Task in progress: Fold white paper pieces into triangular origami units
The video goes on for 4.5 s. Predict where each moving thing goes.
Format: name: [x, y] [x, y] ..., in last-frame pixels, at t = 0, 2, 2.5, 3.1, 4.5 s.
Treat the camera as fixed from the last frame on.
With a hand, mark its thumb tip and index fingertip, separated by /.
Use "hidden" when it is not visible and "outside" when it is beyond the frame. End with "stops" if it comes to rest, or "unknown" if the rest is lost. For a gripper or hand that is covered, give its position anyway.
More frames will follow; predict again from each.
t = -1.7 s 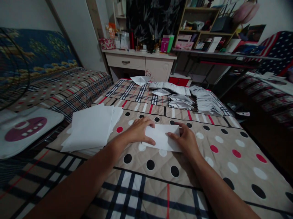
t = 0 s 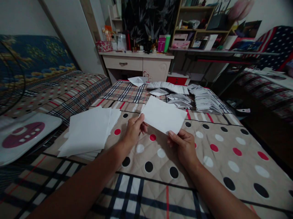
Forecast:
white folded paper sheet: [163, 116] [162, 125] [161, 123] [161, 126] [162, 129]
left hand: [144, 114]/[147, 126] [153, 128]/[151, 130] [153, 127]/[151, 127] [153, 124]/[152, 127] [153, 124]/[151, 125]

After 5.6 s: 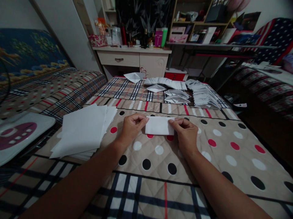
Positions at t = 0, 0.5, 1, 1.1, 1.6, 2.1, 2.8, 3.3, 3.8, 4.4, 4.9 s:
white folded paper sheet: [160, 126] [159, 127] [158, 130] [158, 131] [158, 131] [158, 131] [159, 131] [159, 131] [158, 132] [156, 132] [157, 129]
left hand: [148, 119]/[147, 121] [148, 119]/[146, 123] [147, 124]/[150, 123] [147, 125]/[151, 125] [152, 132]/[152, 127] [151, 138]/[153, 127] [148, 130]/[152, 127] [149, 135]/[152, 127] [151, 141]/[152, 128] [150, 146]/[152, 127] [154, 131]/[153, 129]
right hand: [170, 120]/[173, 125] [170, 120]/[174, 125] [167, 125]/[172, 124] [167, 126]/[170, 125] [168, 126]/[169, 126] [168, 126]/[169, 126] [121, 169]/[140, 127] [134, 170]/[150, 131] [167, 138]/[173, 121] [156, 144]/[156, 131] [162, 130]/[163, 132]

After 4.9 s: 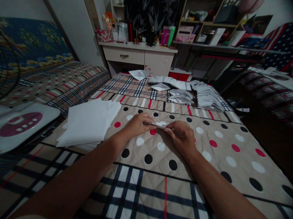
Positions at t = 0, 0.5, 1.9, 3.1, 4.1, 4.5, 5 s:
white folded paper sheet: [160, 127] [164, 127] [173, 112] [159, 147] [158, 122] [159, 124] [159, 124]
left hand: [157, 128]/[156, 126] [161, 128]/[162, 127] [166, 127]/[159, 111] [165, 129]/[161, 133] [150, 116]/[153, 114] [152, 117]/[155, 114] [155, 117]/[157, 115]
right hand: [165, 128]/[166, 129] [167, 129]/[166, 130] [175, 121]/[177, 120] [165, 127]/[166, 136] [169, 124]/[171, 122] [169, 125]/[171, 120] [170, 127]/[169, 123]

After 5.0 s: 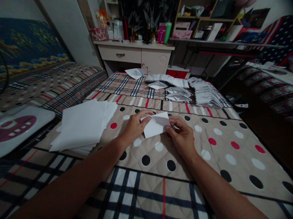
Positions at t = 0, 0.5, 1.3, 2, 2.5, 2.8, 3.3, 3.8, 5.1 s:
white folded paper sheet: [156, 124] [161, 125] [158, 126] [156, 129] [153, 127] [154, 127] [149, 123] [161, 124] [165, 124]
left hand: [151, 117]/[154, 114] [156, 123]/[159, 115] [154, 122]/[154, 119] [153, 130]/[164, 124] [146, 118]/[147, 110] [136, 114]/[144, 110] [140, 110]/[143, 109] [151, 126]/[150, 121] [147, 119]/[149, 120]
right hand: [167, 126]/[166, 122] [170, 125]/[168, 124] [171, 130]/[167, 130] [174, 129]/[166, 131] [160, 133]/[157, 122] [170, 125]/[167, 117] [161, 133]/[155, 130] [176, 129]/[171, 128] [175, 121]/[173, 120]

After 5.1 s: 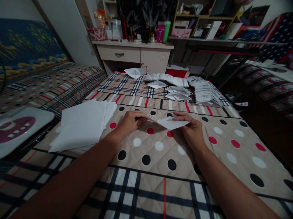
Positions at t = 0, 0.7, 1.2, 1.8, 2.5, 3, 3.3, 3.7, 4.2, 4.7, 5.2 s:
white folded paper sheet: [165, 123] [158, 109] [161, 118] [158, 122] [157, 119] stops
left hand: [147, 118]/[149, 120] [143, 116]/[145, 115] [150, 125]/[154, 121] [147, 123]/[153, 124] [148, 128]/[149, 128] [147, 127]/[150, 128] [152, 127]/[150, 127] [152, 131]/[150, 130] [152, 131]/[151, 129] [151, 129]/[150, 129] [149, 128]/[149, 130]
right hand: [175, 120]/[173, 120] [166, 127]/[172, 109] [177, 128]/[170, 125] [166, 133]/[158, 133] [160, 132]/[156, 133] [163, 125]/[164, 122] [161, 127]/[163, 125] [162, 125]/[164, 127] [163, 125]/[166, 128] [164, 123]/[165, 125] [164, 123]/[165, 125]

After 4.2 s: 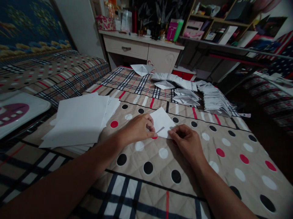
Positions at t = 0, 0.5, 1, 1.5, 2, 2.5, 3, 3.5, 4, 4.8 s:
left hand: [156, 135]/[155, 133] [155, 133]/[154, 133] [153, 131]/[153, 133] [150, 130]/[153, 130] [155, 132]/[154, 130] [154, 132]/[163, 128] [156, 131]/[160, 127] [154, 132]/[163, 132] [154, 132]/[162, 131] [157, 132]/[161, 132]
right hand: [170, 130]/[172, 134] [170, 128]/[171, 130] [170, 128]/[171, 130] [170, 128]/[170, 131] [170, 127]/[170, 130] [169, 128]/[170, 130] [170, 127]/[171, 129] [170, 126]/[171, 129] [173, 125]/[175, 116] [174, 129]/[178, 117]

